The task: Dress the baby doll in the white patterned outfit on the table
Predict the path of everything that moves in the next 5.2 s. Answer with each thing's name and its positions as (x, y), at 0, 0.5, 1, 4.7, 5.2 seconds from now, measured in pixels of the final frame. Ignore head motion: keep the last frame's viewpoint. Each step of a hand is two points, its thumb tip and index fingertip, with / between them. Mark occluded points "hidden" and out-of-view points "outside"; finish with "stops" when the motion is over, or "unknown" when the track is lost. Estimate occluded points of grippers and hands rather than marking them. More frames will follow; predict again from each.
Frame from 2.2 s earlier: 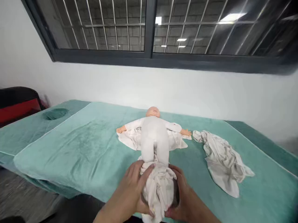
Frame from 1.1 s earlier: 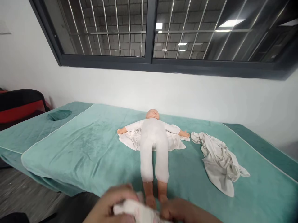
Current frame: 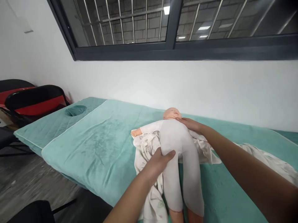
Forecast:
baby doll: (177, 139) (142, 122) (119, 119) (122, 121) (122, 121)
left hand: (174, 151)/(173, 149) (132, 123)/(139, 129) (110, 122)/(109, 123) unknown
right hand: (176, 118)/(175, 123) (146, 103)/(151, 104) (140, 109)/(143, 112) unknown

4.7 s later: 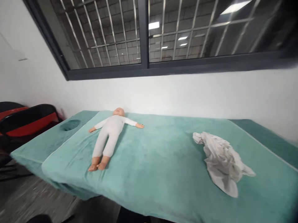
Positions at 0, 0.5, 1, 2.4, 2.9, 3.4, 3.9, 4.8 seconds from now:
white baby shirt with teal pattern: (224, 164) (224, 164) (224, 164) (287, 109) (185, 135) (156, 164) (154, 204) (183, 211)

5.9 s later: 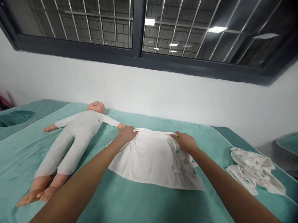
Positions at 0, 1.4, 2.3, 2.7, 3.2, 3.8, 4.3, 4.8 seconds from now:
baby doll: (83, 128) (114, 122) (162, 153) (164, 148) (166, 150) (164, 158) (159, 151) (155, 152)
white baby shirt with teal pattern: (155, 159) (151, 152) (132, 159) (132, 158) (131, 156) (134, 155) (136, 154) (145, 155)
right hand: (171, 136)/(176, 140) (117, 102)/(114, 105) (136, 144)/(136, 138) (134, 142)/(135, 139) (139, 137)/(140, 138) (173, 138)/(179, 152) (167, 145)/(171, 141) (164, 146)/(165, 140)

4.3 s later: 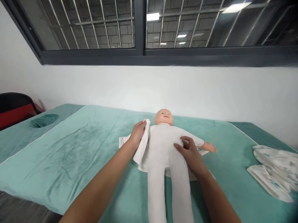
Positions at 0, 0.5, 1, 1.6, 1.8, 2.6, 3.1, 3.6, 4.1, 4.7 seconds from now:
baby doll: (167, 149) (162, 149) (158, 154) (150, 147) (148, 146) (154, 152) stops
white baby shirt with teal pattern: (144, 152) (152, 152) (148, 144) (173, 160) (173, 158) (160, 147) (162, 152) (150, 159) stops
white baby pants with teal pattern: (275, 170) (275, 170) (275, 170) (275, 170) (275, 170) (275, 170) (275, 170) (273, 172) (162, 208) (133, 210)
left hand: (148, 122)/(148, 126) (170, 142)/(169, 138) (172, 136)/(174, 130) (170, 131)/(174, 129) (166, 131)/(171, 131) (171, 128)/(175, 129) (154, 138)/(162, 140) (167, 199)/(183, 202) (135, 202)/(134, 203) (61, 184)/(77, 197)
right hand: (175, 143)/(180, 139) (172, 143)/(174, 138) (171, 146)/(169, 139) (180, 148)/(181, 150) (193, 137)/(191, 141) (191, 164)/(174, 143) (206, 159)/(202, 156) (263, 173)/(271, 177) unknown

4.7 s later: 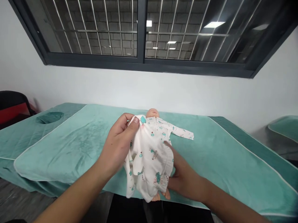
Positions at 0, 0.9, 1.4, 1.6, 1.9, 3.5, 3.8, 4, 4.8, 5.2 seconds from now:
white baby pants with teal pattern: (149, 160) (140, 154) (152, 154) (155, 155) (156, 152) (164, 206) (170, 195) (163, 181) (160, 170) (158, 171)
left hand: (141, 118)/(140, 128) (121, 121)/(118, 117) (159, 131)/(157, 130) (165, 137)/(164, 136) (163, 130)/(162, 129) (164, 193)/(168, 189) (173, 181)/(175, 178) (166, 154)/(168, 152) (160, 137)/(157, 139) (165, 151)/(161, 153)
right hand: (153, 182)/(146, 159) (163, 169)/(165, 175) (167, 145)/(162, 133) (166, 133)/(166, 126) (166, 143)/(165, 143) (175, 197)/(168, 190) (179, 181)/(175, 180) (175, 157)/(173, 156) (171, 151)/(170, 146) (165, 142)/(165, 143)

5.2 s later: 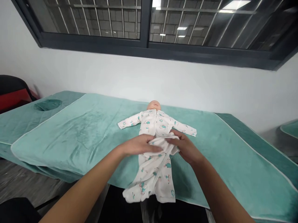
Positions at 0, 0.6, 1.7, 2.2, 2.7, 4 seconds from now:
white baby pants with teal pattern: (154, 168) (152, 165) (142, 197) (144, 177) (145, 182) (150, 163)
right hand: (164, 138)/(164, 138) (163, 140)/(161, 145) (151, 166)/(143, 167) (153, 158)/(147, 157) unknown

